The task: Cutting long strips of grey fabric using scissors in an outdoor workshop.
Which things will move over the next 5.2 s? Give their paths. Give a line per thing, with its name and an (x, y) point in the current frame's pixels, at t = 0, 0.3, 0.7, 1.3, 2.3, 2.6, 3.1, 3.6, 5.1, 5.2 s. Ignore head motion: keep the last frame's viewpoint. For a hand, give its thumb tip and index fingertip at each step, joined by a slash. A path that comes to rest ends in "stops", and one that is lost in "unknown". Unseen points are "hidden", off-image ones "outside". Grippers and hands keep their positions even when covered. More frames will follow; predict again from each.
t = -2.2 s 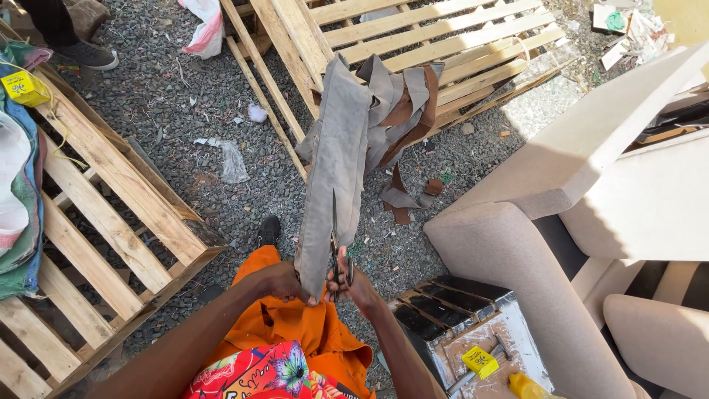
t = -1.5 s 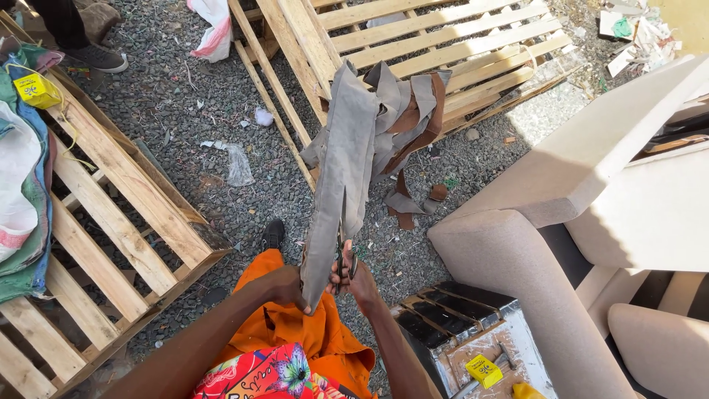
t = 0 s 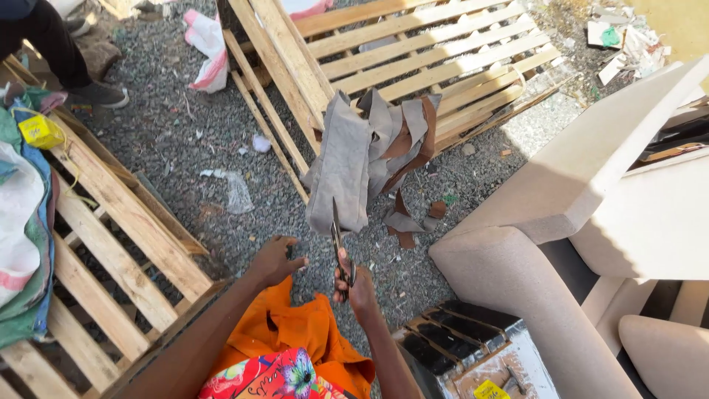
metal scissors: (339, 253) (333, 244) (334, 227) (346, 217) (335, 211) (333, 205) (331, 201) (330, 193) (336, 159) (338, 157)
long grey fabric strip: (340, 166) (339, 161) (338, 154) (340, 148) (334, 148) (335, 154) (327, 154) (328, 159) (326, 153) (328, 152)
left hand: (306, 257)/(296, 241) (331, 210)/(315, 211) (333, 220)/(328, 220) (338, 215)/(338, 215) (319, 227)/(317, 227) (318, 237)/(320, 240) (311, 247)/(309, 244) (305, 252)/(297, 243) (299, 261)/(292, 252) (299, 263)/(293, 256)
right hand: (342, 253)/(334, 279) (336, 245)/(326, 275) (338, 226)/(325, 257) (349, 215)/(342, 244) (343, 196)/(330, 228) (345, 194)/(324, 226) (340, 191)/(328, 222) (336, 191)/(324, 217) (342, 157)/(326, 187) (347, 154)/(330, 185)

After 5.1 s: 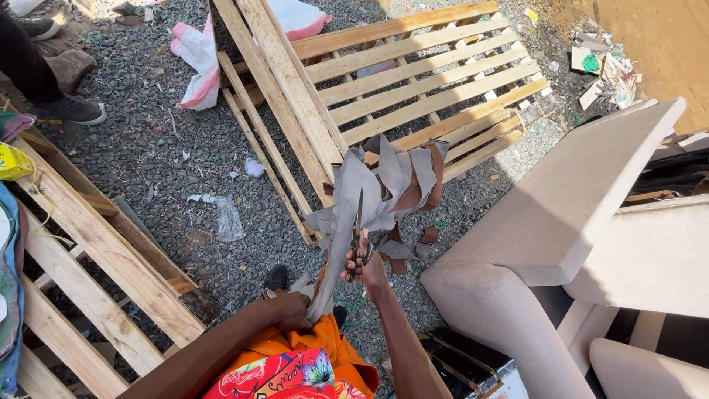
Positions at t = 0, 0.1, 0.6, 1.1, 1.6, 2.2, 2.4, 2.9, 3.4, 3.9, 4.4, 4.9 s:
metal scissors: (358, 233) (360, 229) (361, 217) (355, 228) (369, 220) (366, 212) (363, 206) (362, 194) (367, 190) (374, 186) (366, 192) (367, 186)
long grey fabric strip: (346, 222) (348, 220) (345, 219) (344, 201) (354, 191) (352, 189) (353, 188) (345, 189) (347, 189) (355, 171) (350, 176) (346, 177)
left hand: (313, 330)/(304, 316) (313, 332)/(305, 320) (310, 331)/(301, 318) (322, 246)/(308, 219) (355, 216)/(347, 209) (350, 219)/(341, 220) (351, 222)/(342, 222) (342, 225)/(326, 222) (331, 233)/(317, 226) (362, 171)/(359, 174) (347, 161)/(340, 175) (351, 153)/(346, 165)
right hand: (366, 232)/(346, 260) (370, 228)/(350, 256) (364, 213)/(354, 241) (360, 228)/(348, 253) (378, 217)/(363, 244) (372, 206)/(358, 234) (376, 201)/(353, 228) (372, 188)/(357, 213) (379, 184)/(350, 207) (383, 184)/(365, 209) (374, 193)/(352, 220) (377, 185)/(357, 210)

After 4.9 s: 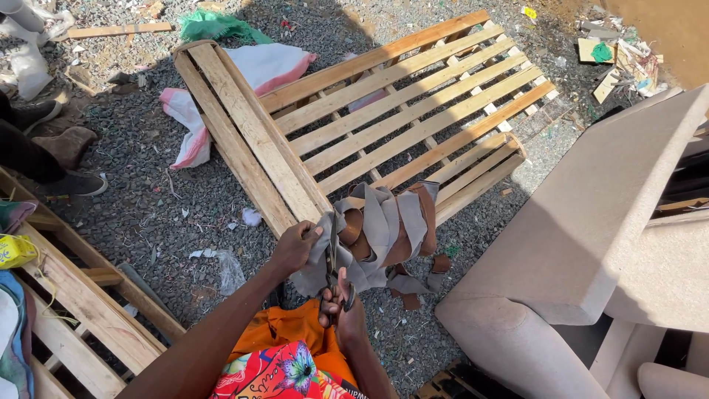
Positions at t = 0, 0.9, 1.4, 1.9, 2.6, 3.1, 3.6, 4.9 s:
metal scissors: (335, 270) (337, 259) (338, 249) (343, 254) (405, 247) (422, 318) (419, 273) (466, 335)
long grey fabric strip: (317, 255) (319, 248) (317, 245) (323, 251) (354, 212) (318, 228) (334, 248) hidden
bunch of grey and brown fabric strips: (392, 227) (392, 227) (392, 227) (392, 227) (392, 227) (392, 227) (392, 227) (414, 280)
left hand: (320, 228)/(317, 242) (320, 227)/(302, 241) (324, 231)/(326, 230) (327, 241)/(333, 250) (373, 164)/(377, 180) (332, 215)/(306, 199) (360, 250)/(334, 241) (424, 350)/(414, 337)
right hand: (346, 269)/(326, 300) (344, 259)/(329, 286) (348, 255)/(330, 278) (355, 261)/(329, 281) (424, 256)/(386, 262) (413, 312)/(402, 330) (406, 278)/(404, 297) (438, 344)/(441, 337)

